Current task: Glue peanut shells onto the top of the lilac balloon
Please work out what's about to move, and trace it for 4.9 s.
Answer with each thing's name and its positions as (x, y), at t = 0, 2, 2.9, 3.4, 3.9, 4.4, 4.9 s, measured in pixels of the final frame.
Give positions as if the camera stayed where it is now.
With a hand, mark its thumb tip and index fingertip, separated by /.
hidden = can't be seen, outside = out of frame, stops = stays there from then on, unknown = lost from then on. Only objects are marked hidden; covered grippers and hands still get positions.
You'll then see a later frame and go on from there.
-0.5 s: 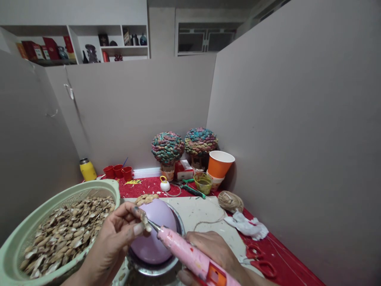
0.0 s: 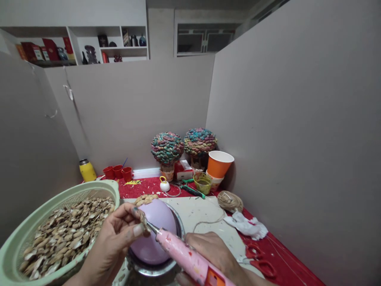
peanut shell: (144, 223) (139, 217) (145, 220) (144, 219) (143, 218) stops
left hand: (143, 225)/(140, 218) (138, 221)/(130, 208) (146, 225)/(138, 215) (144, 223)/(137, 214) (143, 220)/(136, 212) (141, 218)/(133, 211) (140, 217)/(132, 209)

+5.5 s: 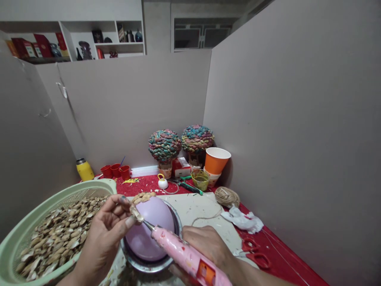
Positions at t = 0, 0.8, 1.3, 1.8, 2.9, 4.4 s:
pink hot glue gun: (186, 256) (194, 215) (183, 226) stops
peanut shell: (136, 213) (95, 201) (104, 204) hidden hidden hidden
left hand: (137, 215)/(128, 205) (91, 203)/(84, 193) (100, 203)/(97, 198) (122, 215)/(122, 215) (137, 212)/(145, 213) (118, 215)/(126, 203)
right hand: (169, 259)/(185, 268) (195, 219)/(198, 218) (177, 204)/(176, 199) (140, 197)/(134, 197) (143, 199)/(137, 201) (143, 209)/(136, 199)

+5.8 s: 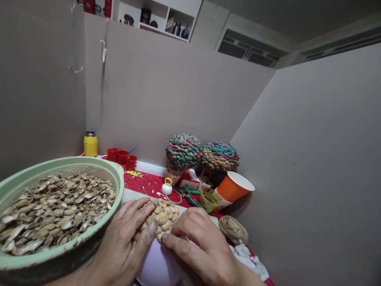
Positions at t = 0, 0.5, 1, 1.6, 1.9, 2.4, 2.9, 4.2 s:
lilac balloon: (160, 250) (162, 249) (161, 249) (160, 249) (159, 249) (161, 249) (161, 249) (158, 241)
left hand: (152, 225)/(158, 207) (150, 222)/(156, 206) (146, 226)/(156, 207) (145, 228)/(155, 208) (146, 225)/(155, 206) (150, 233)/(155, 207) (151, 236)/(152, 207) (133, 225)/(144, 201)
right hand: (174, 246)/(162, 241) (184, 244)/(175, 242) (176, 255)/(167, 251) (176, 254)/(166, 250) (178, 254)/(165, 247) (183, 255)/(170, 245) (195, 235)/(183, 224) (166, 271)/(174, 214)

